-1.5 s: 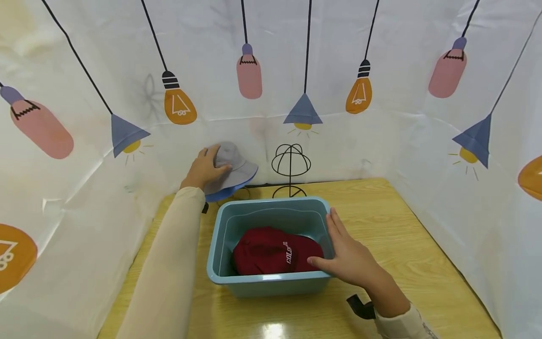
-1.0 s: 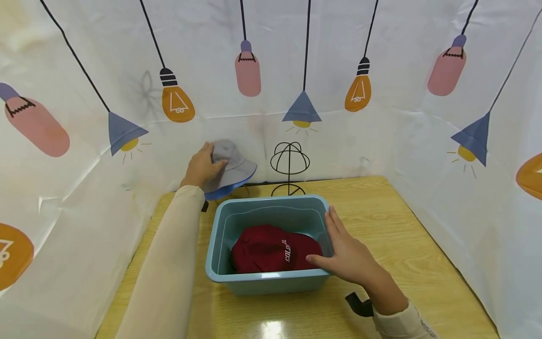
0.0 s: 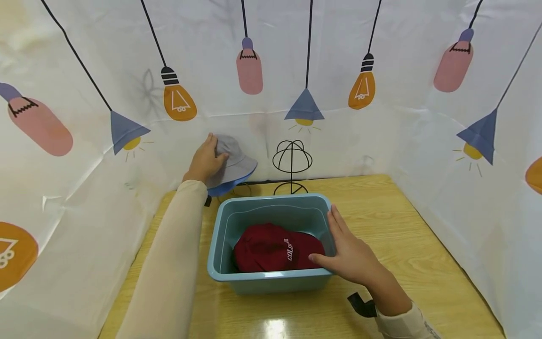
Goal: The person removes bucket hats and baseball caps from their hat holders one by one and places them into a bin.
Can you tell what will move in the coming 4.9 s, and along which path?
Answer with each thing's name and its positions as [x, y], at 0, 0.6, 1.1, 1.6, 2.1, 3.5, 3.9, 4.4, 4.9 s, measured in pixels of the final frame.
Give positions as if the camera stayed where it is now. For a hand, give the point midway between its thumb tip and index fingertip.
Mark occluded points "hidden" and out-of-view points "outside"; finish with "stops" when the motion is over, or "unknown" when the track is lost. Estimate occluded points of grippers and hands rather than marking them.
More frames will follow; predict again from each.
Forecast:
gray bucket hat: [233, 162] [229, 158] [228, 156] [232, 163] [232, 162] [228, 157] [222, 147] [219, 136] [219, 130]
left hand: [219, 144] [215, 137] [213, 132] [224, 144] [219, 142] [218, 132] [212, 124] [208, 116] [206, 110]

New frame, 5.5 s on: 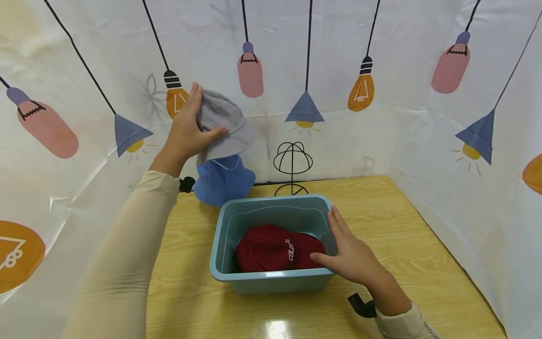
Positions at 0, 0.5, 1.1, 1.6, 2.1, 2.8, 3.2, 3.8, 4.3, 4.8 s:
gray bucket hat: [225, 125] [233, 133] [248, 148] [259, 163] [267, 180] [274, 199] [275, 209] [272, 217] [274, 224] [271, 242]
left hand: [212, 104] [219, 111] [238, 128] [248, 143] [255, 158] [267, 180] [269, 186] [270, 198] [277, 207] [281, 219]

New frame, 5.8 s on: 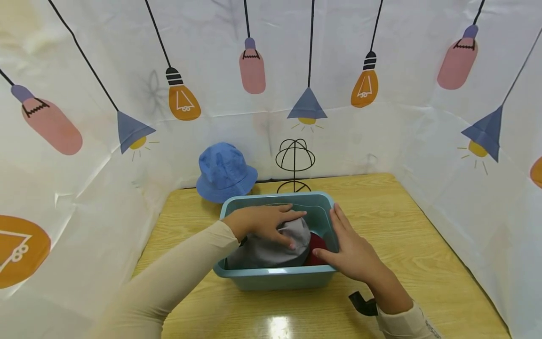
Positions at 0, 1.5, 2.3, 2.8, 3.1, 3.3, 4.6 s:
gray bucket hat: [273, 247] [275, 242] [284, 246] [285, 247] [286, 247] [286, 247] [271, 243]
left hand: [303, 232] [283, 240] [290, 256] [289, 256] [290, 257] [289, 257] [290, 212]

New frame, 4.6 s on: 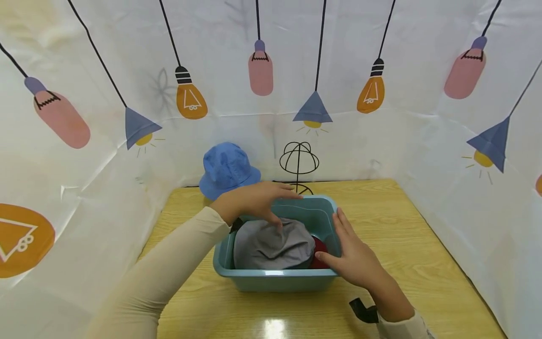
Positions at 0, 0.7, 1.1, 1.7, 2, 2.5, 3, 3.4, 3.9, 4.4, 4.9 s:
blue bucket hat: [229, 169] [229, 169] [229, 169] [229, 169] [229, 169] [244, 172] [245, 173] [246, 171] [243, 170] stops
left hand: [294, 214] [268, 170] [252, 157] [231, 149] [229, 148] [234, 154] [227, 150] [227, 149] [224, 145] stops

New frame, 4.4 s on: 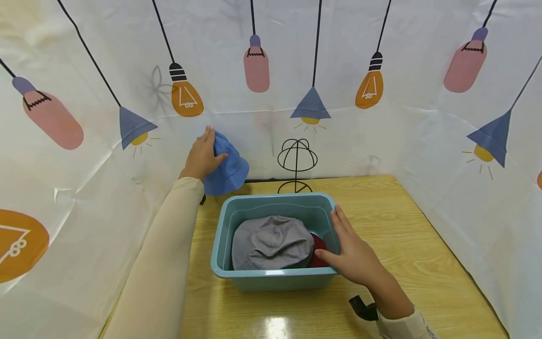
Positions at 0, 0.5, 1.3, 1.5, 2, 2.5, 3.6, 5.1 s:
left hand: [218, 140] [219, 143] [208, 148] [208, 146] [208, 146] [203, 152] [204, 151] [194, 147]

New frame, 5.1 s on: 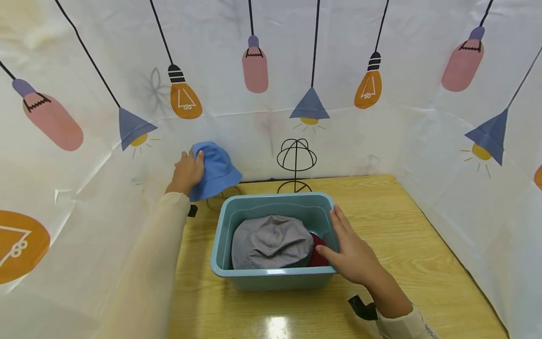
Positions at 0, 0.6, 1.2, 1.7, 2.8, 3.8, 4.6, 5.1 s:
blue bucket hat: [215, 170] [212, 164] [210, 162] [215, 159] [219, 157] [216, 147] [206, 131] [209, 123]
left hand: [193, 148] [192, 145] [192, 136] [192, 135] [193, 131] [193, 113] [182, 95] [190, 82]

